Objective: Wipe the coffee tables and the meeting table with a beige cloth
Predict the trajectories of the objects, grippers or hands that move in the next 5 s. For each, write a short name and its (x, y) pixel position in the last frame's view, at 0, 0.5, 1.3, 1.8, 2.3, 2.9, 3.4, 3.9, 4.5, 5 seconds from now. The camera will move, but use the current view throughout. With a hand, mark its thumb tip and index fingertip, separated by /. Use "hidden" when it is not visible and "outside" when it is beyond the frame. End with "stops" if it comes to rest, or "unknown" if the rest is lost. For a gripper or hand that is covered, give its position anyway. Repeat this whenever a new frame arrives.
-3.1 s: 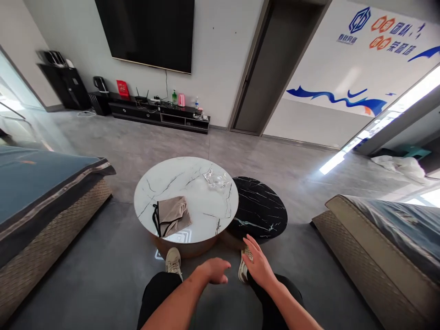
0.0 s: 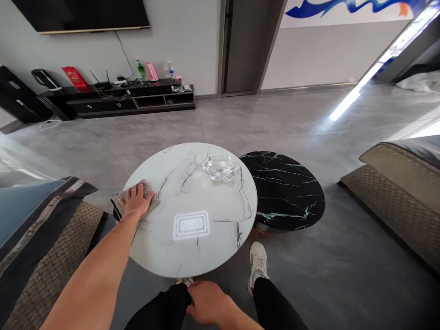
beige cloth with black trim: (135, 203) (150, 189) (230, 197) (210, 212) (140, 228) (226, 207) (200, 217) (136, 230) (216, 208) (231, 223)
left hand: (151, 190)/(140, 185) (168, 181)/(160, 175) (251, 198)/(242, 184) (227, 212)/(222, 197) (152, 225)/(144, 215) (242, 206)/(231, 192) (215, 215)/(210, 200) (148, 220)/(136, 213) (232, 205)/(222, 192) (247, 228)/(240, 208)
right hand: (188, 314)/(190, 301) (186, 315)/(189, 300) (192, 325)/(192, 304) (204, 304)/(203, 294) (200, 309)/(200, 297) unknown

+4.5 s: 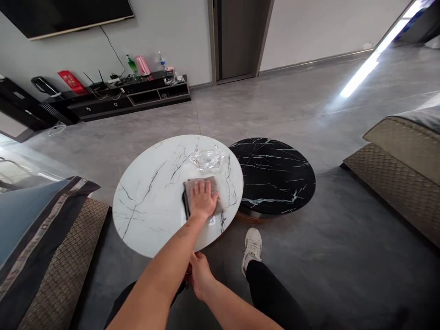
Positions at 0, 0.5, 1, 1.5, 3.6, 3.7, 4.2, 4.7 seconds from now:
beige cloth with black trim: (202, 197) (215, 209) (132, 224) (126, 203) (195, 232) (191, 234) (152, 230) (129, 219)
left hand: (217, 193)/(208, 182) (229, 214)/(224, 196) (143, 220)/(139, 208) (131, 194)/(126, 188) (205, 239)/(205, 219) (202, 240)/(202, 220) (161, 231)/(158, 216) (135, 212)/(130, 205)

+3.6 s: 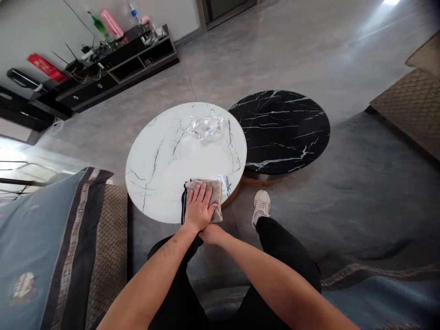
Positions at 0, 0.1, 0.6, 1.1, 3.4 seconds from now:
beige cloth with black trim: (203, 200) (199, 202) (164, 203) (142, 197) (132, 189)
left hand: (213, 204)/(210, 188) (210, 206)/(208, 189) (173, 203)/(167, 191) (145, 190)/(140, 185) (132, 184)/(130, 181)
right hand: (199, 237)/(193, 229) (200, 237)/(195, 232) (192, 221)/(194, 225) (195, 215)/(195, 221) (193, 211)/(195, 220)

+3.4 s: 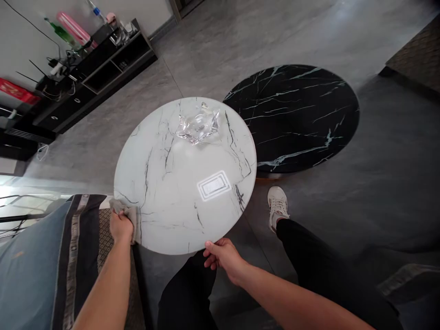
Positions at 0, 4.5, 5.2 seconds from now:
beige cloth with black trim: (124, 218) (195, 195) (195, 198)
left hand: (123, 212)/(121, 208) (207, 193)/(199, 178) outside
right hand: (202, 241)/(206, 250) (212, 277)/(209, 267) (242, 267)/(231, 258)

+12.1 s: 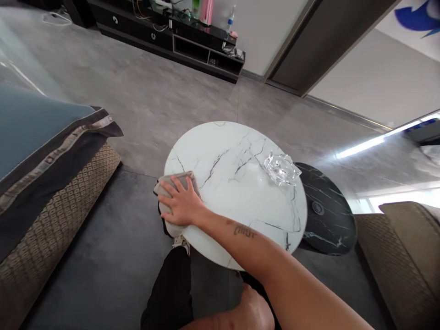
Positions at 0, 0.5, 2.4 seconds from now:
beige cloth with black trim: (179, 200) (224, 246) (211, 191)
right hand: (160, 215)/(157, 197) (217, 277)/(203, 248) (194, 190)/(205, 173)

